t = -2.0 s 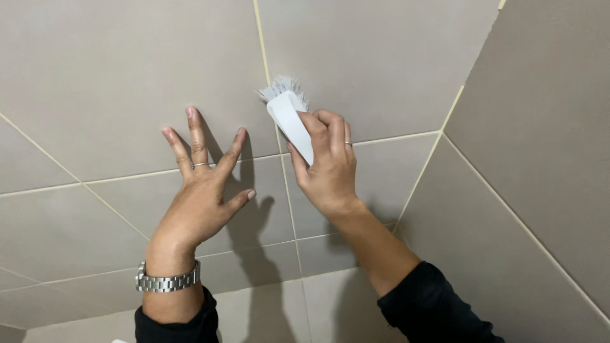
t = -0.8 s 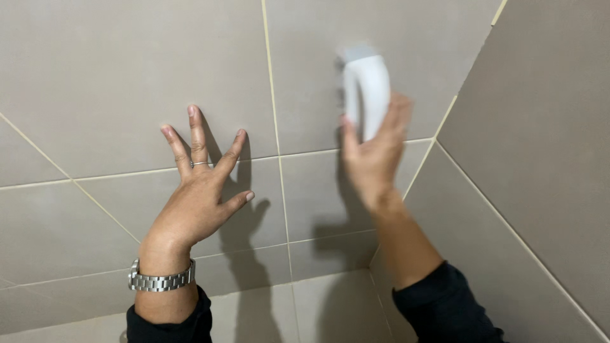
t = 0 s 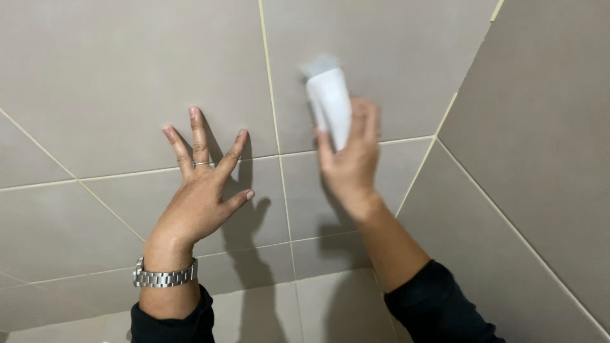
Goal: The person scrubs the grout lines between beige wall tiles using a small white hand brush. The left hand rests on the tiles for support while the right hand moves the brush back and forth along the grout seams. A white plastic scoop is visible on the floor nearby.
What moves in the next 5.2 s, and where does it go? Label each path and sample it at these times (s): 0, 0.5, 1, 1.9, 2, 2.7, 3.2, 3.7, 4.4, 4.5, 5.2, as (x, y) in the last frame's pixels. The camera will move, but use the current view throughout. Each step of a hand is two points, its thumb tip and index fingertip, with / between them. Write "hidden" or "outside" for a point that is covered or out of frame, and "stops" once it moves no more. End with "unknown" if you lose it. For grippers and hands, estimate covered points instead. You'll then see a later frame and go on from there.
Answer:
small white scrub brush: (329, 102) (398, 81) (350, 95) (378, 86) (363, 91) (304, 119) (319, 111) (318, 108) (319, 111) (294, 125) (304, 117)
right hand: (324, 131)/(350, 104) (373, 108)/(416, 84) (338, 122)/(368, 97) (356, 114)/(395, 90) (346, 120)/(382, 95) (301, 147)/(323, 121) (310, 140)/(334, 112) (309, 137)/(334, 109) (310, 140)/(336, 112) (294, 151)/(312, 125) (302, 142)/(324, 117)

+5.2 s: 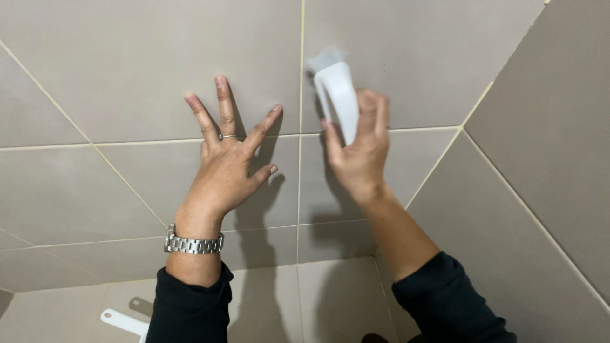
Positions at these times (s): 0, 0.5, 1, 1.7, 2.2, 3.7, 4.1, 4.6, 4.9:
small white scrub brush: (335, 96) (383, 79) (355, 87) (358, 92) (316, 114) (326, 107) (333, 105) (340, 101) (304, 118)
right hand: (330, 123)/(357, 98) (363, 109)/(397, 83) (344, 117)/(373, 90) (349, 120)/(374, 95) (318, 139)/(333, 110) (320, 136)/(340, 109) (327, 135)/(349, 107) (329, 130)/(356, 102) (307, 146)/(320, 116)

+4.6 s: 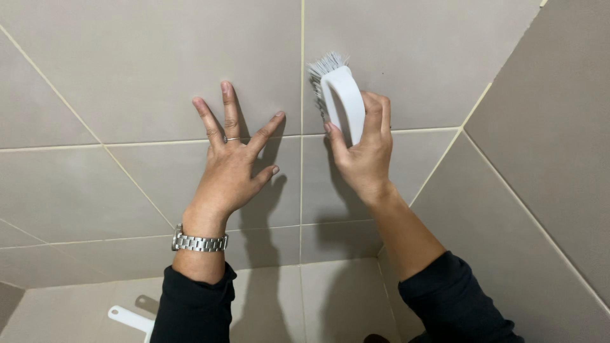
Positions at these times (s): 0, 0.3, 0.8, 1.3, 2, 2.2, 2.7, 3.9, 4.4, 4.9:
small white scrub brush: (340, 100) (306, 117) (305, 121) (303, 123) (369, 89) (303, 124) (380, 86) (455, 67) (366, 87) (328, 105)
left hand: (273, 175)/(283, 121) (273, 178)/(279, 121) (275, 176)/(282, 120) (274, 175)/(281, 121) (273, 175)/(279, 117) stops
right hand: (330, 128)/(356, 101) (309, 144)/(321, 115) (309, 147)/(321, 118) (306, 150)/(316, 121) (350, 119)/(382, 93) (310, 147)/(323, 118) (363, 115)/(400, 91) (423, 92)/(478, 69) (361, 115)/(394, 90) (331, 133)/(351, 106)

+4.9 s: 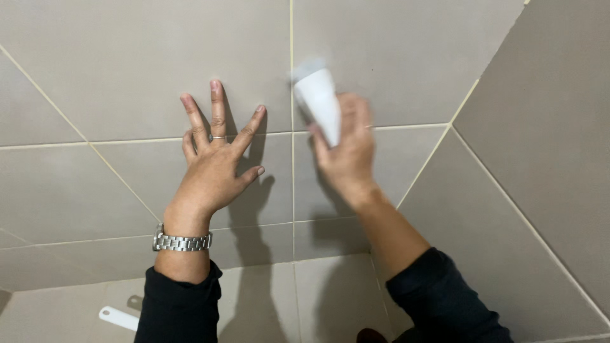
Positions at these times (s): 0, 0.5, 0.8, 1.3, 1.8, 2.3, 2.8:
small white scrub brush: (317, 101) (441, 64) (308, 106) (397, 76) (309, 102) (291, 111) (301, 121)
left hand: (261, 177)/(264, 112) (261, 178)/(265, 114) (289, 164)/(268, 87) (351, 161)/(327, 86) (367, 146)/(327, 82) (314, 128)/(289, 85) (318, 140)/(281, 103)
right hand: (321, 129)/(341, 102) (411, 90)/(465, 69) (317, 132)/(330, 104) (378, 106)/(425, 85) (302, 151)/(325, 112) (305, 168)/(309, 143) (291, 180)/(292, 164)

